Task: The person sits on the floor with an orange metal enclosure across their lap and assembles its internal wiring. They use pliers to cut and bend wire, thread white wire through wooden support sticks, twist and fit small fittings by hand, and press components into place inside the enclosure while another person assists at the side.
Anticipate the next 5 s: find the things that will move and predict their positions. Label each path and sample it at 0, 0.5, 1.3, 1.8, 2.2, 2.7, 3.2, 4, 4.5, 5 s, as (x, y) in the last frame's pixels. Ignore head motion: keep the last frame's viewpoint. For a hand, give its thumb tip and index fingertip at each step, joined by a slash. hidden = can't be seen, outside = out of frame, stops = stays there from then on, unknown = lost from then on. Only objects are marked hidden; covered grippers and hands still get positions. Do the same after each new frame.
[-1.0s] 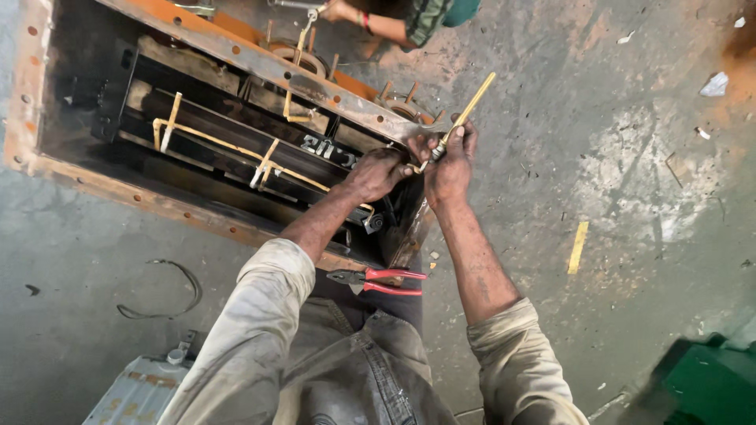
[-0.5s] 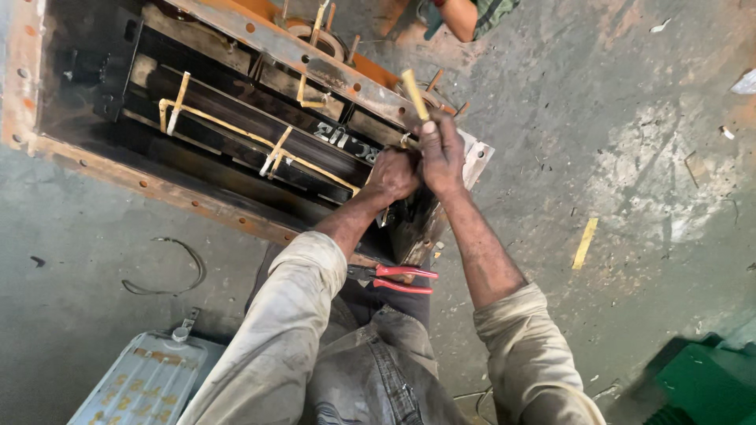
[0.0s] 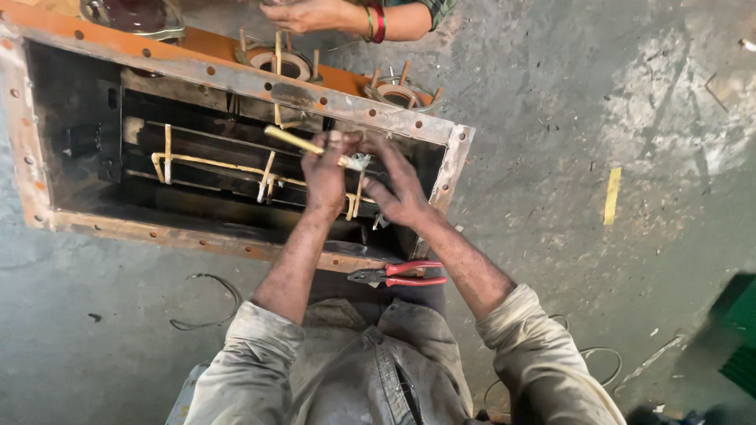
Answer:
brass terminal rod with attached lead wire: (312, 146) (308, 135) (356, 154) (385, 105) (389, 93) (406, 95) (409, 74) (413, 34) outside outside
left hand: (338, 136)/(346, 135) (313, 110)/(330, 123) (375, 148)/(369, 159) (395, 119)/(389, 109) (390, 99)/(395, 96) (350, 148)/(345, 140) (427, 92)/(421, 72) (450, 11)/(439, 0) outside unknown
right hand: (367, 181)/(374, 137) (366, 157)/(369, 156) (359, 176)/(372, 173) (371, 148)/(376, 153) (373, 142)/(380, 149) (378, 134)/(379, 138) (375, 134)/(377, 135) (376, 157)/(374, 137) (393, 117)/(401, 106) (374, 102)/(375, 108)

